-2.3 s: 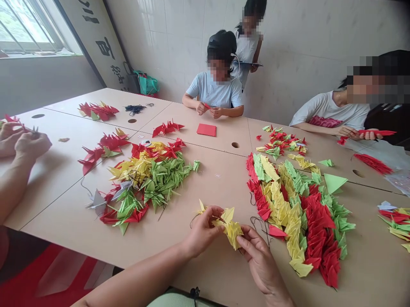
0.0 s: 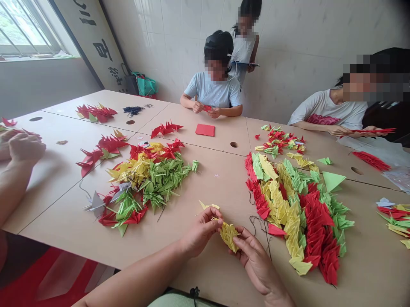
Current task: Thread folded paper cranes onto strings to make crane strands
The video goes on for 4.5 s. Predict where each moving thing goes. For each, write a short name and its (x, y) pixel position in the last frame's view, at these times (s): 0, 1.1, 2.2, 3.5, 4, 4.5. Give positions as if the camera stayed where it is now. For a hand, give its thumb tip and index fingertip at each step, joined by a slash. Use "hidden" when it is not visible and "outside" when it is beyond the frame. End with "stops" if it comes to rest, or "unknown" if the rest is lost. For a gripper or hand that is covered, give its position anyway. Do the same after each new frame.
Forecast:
left hand: (224, 221)/(221, 218) (227, 232)/(225, 222) (222, 220)/(218, 206) (221, 221)/(228, 215) (222, 220)/(232, 218) (218, 216)/(221, 206)
right hand: (235, 236)/(231, 229) (235, 231)/(231, 224) (228, 241)/(225, 235) (236, 232)/(235, 223) (232, 231)/(230, 222) (232, 233)/(231, 227)

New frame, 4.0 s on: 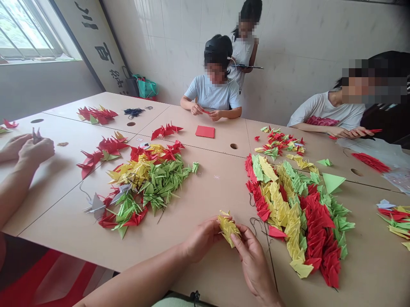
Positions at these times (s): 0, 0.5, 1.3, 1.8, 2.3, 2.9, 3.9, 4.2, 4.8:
yellow paper crane strand: (228, 229) (229, 230) (230, 230) (231, 230) (227, 232) (228, 233) (230, 236) (229, 236) (220, 198)
left hand: (222, 222)/(232, 220) (218, 217)/(221, 208) (223, 218)/(223, 222) (223, 219)/(221, 210) (217, 214)/(213, 208) (220, 229)/(227, 223) (220, 236)/(229, 234) (216, 236)/(225, 235) (228, 196)/(233, 193)
right hand: (232, 233)/(230, 224) (232, 235)/(231, 229) (235, 237)/(235, 231) (236, 233)/(235, 225) (233, 236)/(228, 227) (236, 240)/(227, 228) (232, 236)/(226, 229) (230, 237)/(224, 234) (224, 197)/(220, 194)

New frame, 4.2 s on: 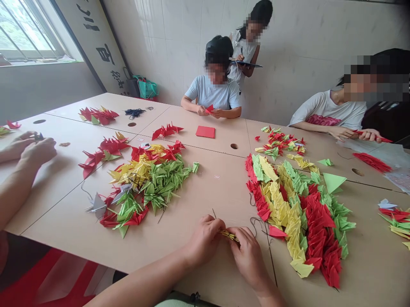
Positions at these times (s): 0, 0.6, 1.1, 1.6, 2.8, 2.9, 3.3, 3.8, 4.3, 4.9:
yellow paper crane strand: (229, 235) (220, 198) (215, 193) (215, 190) stops
left hand: (216, 235)/(225, 235) (228, 196)/(233, 193) (217, 185)/(222, 189) (221, 193)/(220, 185) (217, 186)/(215, 180) (217, 186)/(215, 181) (218, 189)/(215, 182) stops
right hand: (230, 236)/(224, 234) (225, 197)/(221, 194) (219, 194)/(216, 186) (223, 194)/(223, 189) (225, 194)/(224, 191) (226, 194)/(225, 192) (224, 195)/(222, 191) (222, 195)/(220, 196) (219, 198)/(222, 191) (218, 199)/(220, 195)

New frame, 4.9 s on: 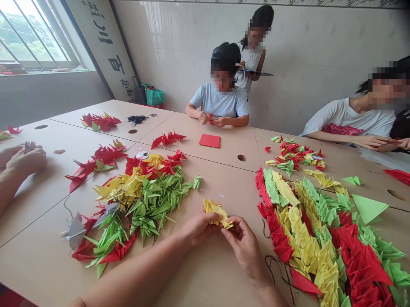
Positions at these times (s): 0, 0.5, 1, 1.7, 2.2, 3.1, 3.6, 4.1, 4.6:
left hand: (223, 216)/(219, 205) (219, 207)/(218, 204) (218, 207)/(217, 203) (220, 210)/(219, 206) (218, 211)/(218, 207) (223, 211)/(224, 206) (219, 210)/(223, 205) (221, 209)/(223, 206) (225, 219)/(225, 207)
right hand: (223, 228)/(226, 222) (234, 226)/(234, 219) (224, 231)/(223, 224) (227, 225)/(226, 218) (231, 223)/(230, 213) (231, 223)/(232, 215) (233, 227)/(234, 218) (233, 223)/(233, 216) (230, 225)/(231, 219)

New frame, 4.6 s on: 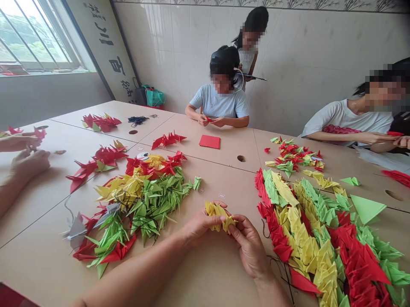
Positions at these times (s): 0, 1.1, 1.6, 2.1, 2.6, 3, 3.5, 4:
left hand: (225, 219)/(225, 207) (222, 217)/(221, 206) (224, 218)/(220, 204) (221, 209)/(220, 205) (225, 216)/(222, 206) (222, 208)/(222, 210) (224, 212)/(223, 210) (225, 217)/(227, 208)
right hand: (230, 225)/(231, 219) (225, 230)/(224, 218) (224, 227)/(224, 216) (235, 223)/(235, 216) (240, 220)/(238, 214) (237, 226)/(232, 221) (235, 223)/(234, 218) (233, 222)/(234, 215)

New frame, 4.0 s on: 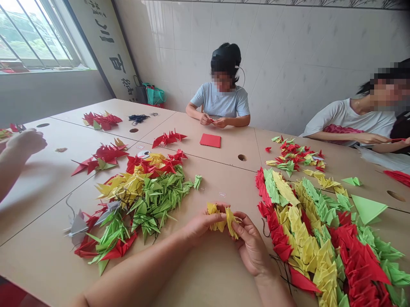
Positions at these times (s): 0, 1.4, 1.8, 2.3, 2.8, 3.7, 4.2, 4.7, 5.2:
left hand: (225, 216)/(227, 207) (225, 214)/(220, 201) (219, 203)/(219, 199) (220, 205)/(219, 200) (220, 204)/(215, 200) (224, 211)/(224, 203) (224, 211)/(224, 206) (222, 213)/(225, 206) (223, 209)/(224, 208)
right hand: (233, 220)/(234, 214) (227, 225)/(225, 217) (231, 223)/(229, 221) (230, 232)/(226, 229) (233, 227)/(231, 223) (233, 220)/(235, 215) (232, 223)/(231, 214) stops

